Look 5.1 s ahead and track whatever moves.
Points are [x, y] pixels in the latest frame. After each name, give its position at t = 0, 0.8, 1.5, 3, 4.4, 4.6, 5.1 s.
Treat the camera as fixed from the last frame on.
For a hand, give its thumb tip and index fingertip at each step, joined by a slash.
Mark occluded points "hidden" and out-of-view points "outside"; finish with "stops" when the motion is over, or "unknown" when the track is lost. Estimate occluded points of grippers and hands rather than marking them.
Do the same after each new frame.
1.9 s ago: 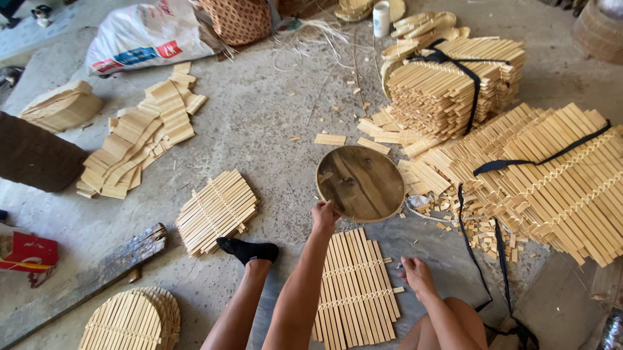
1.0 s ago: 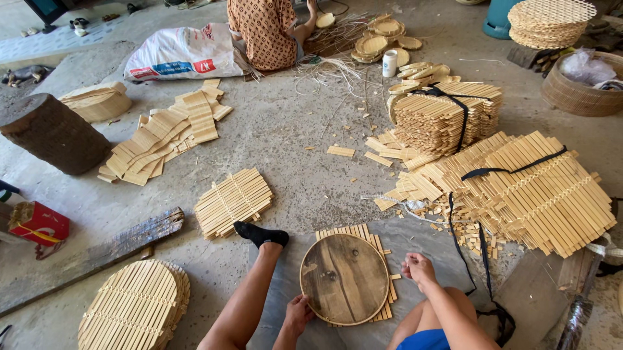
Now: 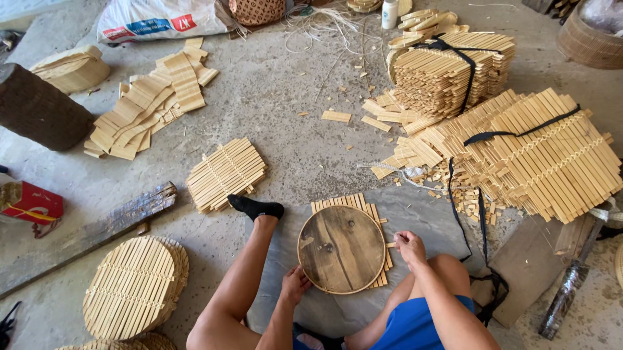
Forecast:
left hand: [301, 260]/[306, 259] [304, 261]/[307, 260] outside [299, 254]/[299, 253] [304, 250]/[304, 253] stops

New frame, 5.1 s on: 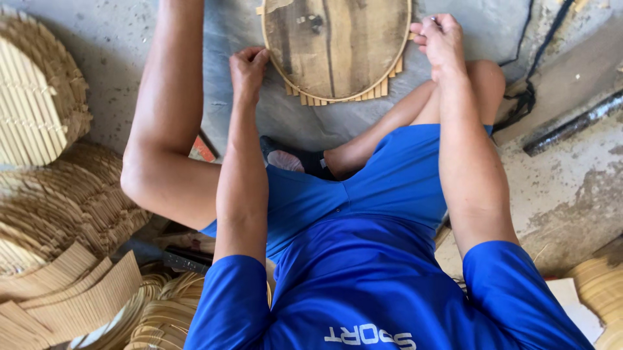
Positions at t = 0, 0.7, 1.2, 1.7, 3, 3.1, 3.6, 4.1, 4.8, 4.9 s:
woven bamboo slat mat: [336, 35] [335, 23] [332, 26] [335, 38] [329, 20] [329, 21] [328, 25] [334, 26] [328, 28] [326, 27]
small blue and white pen: [431, 22] [435, 27] [432, 30] [443, 29] [332, 36] [331, 36] [330, 37] [336, 39] [418, 46] [414, 44]
left hand: [267, 51]/[268, 53] [266, 54]/[266, 54] [262, 51]/[262, 51] [265, 57]/[261, 57] [285, 100]/[279, 93] [283, 98]/[278, 94] [279, 97]/[278, 90] [268, 75]/[265, 72] [260, 72]/[258, 66] [259, 69]/[259, 62]
right hand: [426, 18]/[424, 21] [432, 23]/[430, 25] [430, 25]/[428, 27] [433, 23]/[435, 22] [328, 33]/[329, 37] [327, 34]/[328, 37] [326, 33]/[327, 36] [334, 33]/[334, 36] [418, 44]/[415, 46] [415, 40]/[413, 43]

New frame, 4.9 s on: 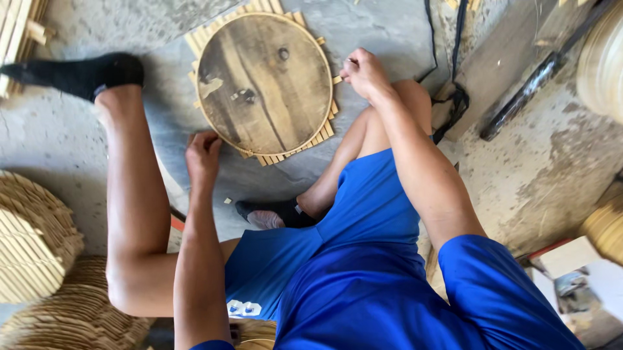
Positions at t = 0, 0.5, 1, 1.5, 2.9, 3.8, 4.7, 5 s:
woven bamboo slat mat: [263, 81] [261, 73] [266, 73] [267, 78] [274, 87] [251, 83] stops
small blue and white pen: [349, 63] [340, 53] [344, 52] [347, 56] [352, 37] [342, 38] [302, 30] [184, 70]
left hand: [217, 138]/[215, 133] [206, 122]/[207, 124] [210, 125]/[209, 124] [209, 127]/[212, 126] [215, 121]/[215, 121] [202, 122]/[205, 121] [251, 93]/[229, 65] [250, 96]/[228, 68]
right hand: [348, 60]/[347, 63] [338, 51]/[339, 55] [345, 52]/[344, 55] [344, 55]/[341, 54] [348, 38]/[347, 38] [338, 34]/[337, 37] [296, 29]/[297, 27] [183, 72]/[182, 67]

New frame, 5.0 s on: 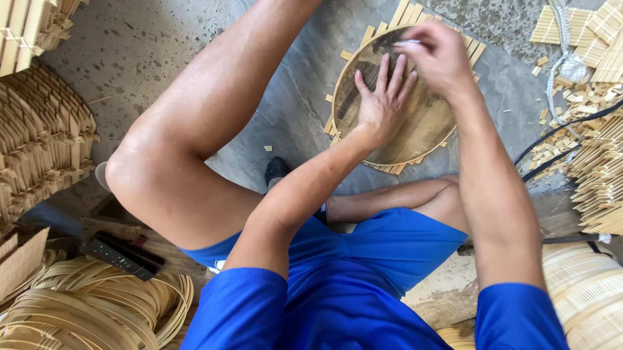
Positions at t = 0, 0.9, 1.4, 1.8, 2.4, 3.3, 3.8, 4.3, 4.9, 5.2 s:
small blue and white pen: [407, 44] hidden hidden hidden [449, 123] [330, 149] [328, 145] [325, 140] [347, 156] [356, 163]
left hand: [403, 109]/[413, 72] [403, 104]/[419, 70] [391, 113]/[420, 78] [378, 134]/[420, 72] [373, 131]/[414, 71] [386, 122]/[402, 86] [388, 109]/[410, 73] [388, 108]/[413, 67] [394, 105]/[414, 72] [383, 102]/[403, 75]
right hand: [406, 44]/[407, 39] [387, 26]/[381, 22] unknown

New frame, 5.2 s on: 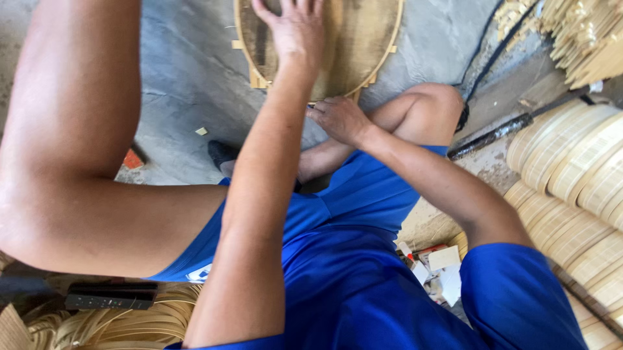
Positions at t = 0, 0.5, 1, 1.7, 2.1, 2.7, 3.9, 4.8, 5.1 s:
round wooden template disc: [319, 21] [319, 21] [319, 21] outside outside outside stops
woven bamboo slat mat: [319, 24] [319, 24] [319, 24] [319, 24] [341, 6] outside outside outside outside
small blue and white pen: [311, 105] [376, 89] [429, 28] [443, 3] [402, 35] [444, 3] [379, 45] [360, 4] [373, 5]
left hand: [309, 27]/outside [320, 59]/outside [323, 60]/outside outside outside outside outside [531, 34]/[523, 26] outside
right hand: [317, 119]/[315, 116] [383, 98]/[379, 97] [433, 35]/[429, 37] [452, 4]/[441, 4] [413, 36]/[403, 39] [455, 1]/[443, 0] [388, 39]/[377, 42] [366, 4]/[357, 5] [391, 3]/[380, 4]

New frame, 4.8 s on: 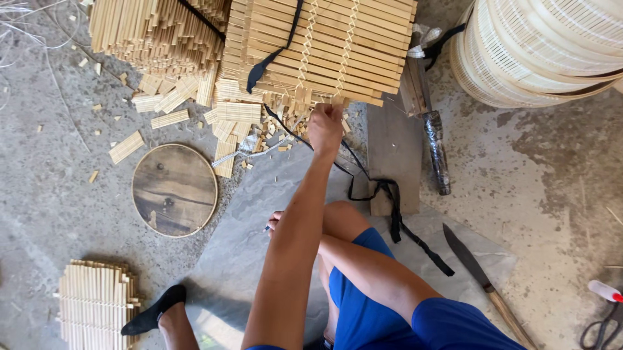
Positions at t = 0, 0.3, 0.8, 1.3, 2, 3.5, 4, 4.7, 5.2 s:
woven bamboo slat mat: [331, 41] [331, 41] [331, 41] [353, 33] [370, 39] outside [289, 100] [263, 220] [269, 221]
small blue and white pen: [268, 228] [267, 228] [265, 226] hidden hidden [271, 227] [267, 215] [290, 188] [291, 193]
black fabric strap: [286, 47] [314, 27] hidden hidden hidden hidden hidden hidden hidden
left hand: [340, 105]/[332, 110] [290, 58]/[280, 52] outside [332, 89]/[312, 86] [353, 99]/[333, 106] outside [170, 142]/[178, 143] [217, 269]/[220, 266] [219, 271]/[220, 269]
right hand: [269, 225]/[269, 228] [269, 219]/[268, 223] [264, 216]/[263, 222] [266, 222]/[267, 211] [268, 224]/[268, 219] [272, 220]/[271, 225] [268, 208]/[269, 213] [290, 182]/[291, 185] [290, 184]/[291, 187]

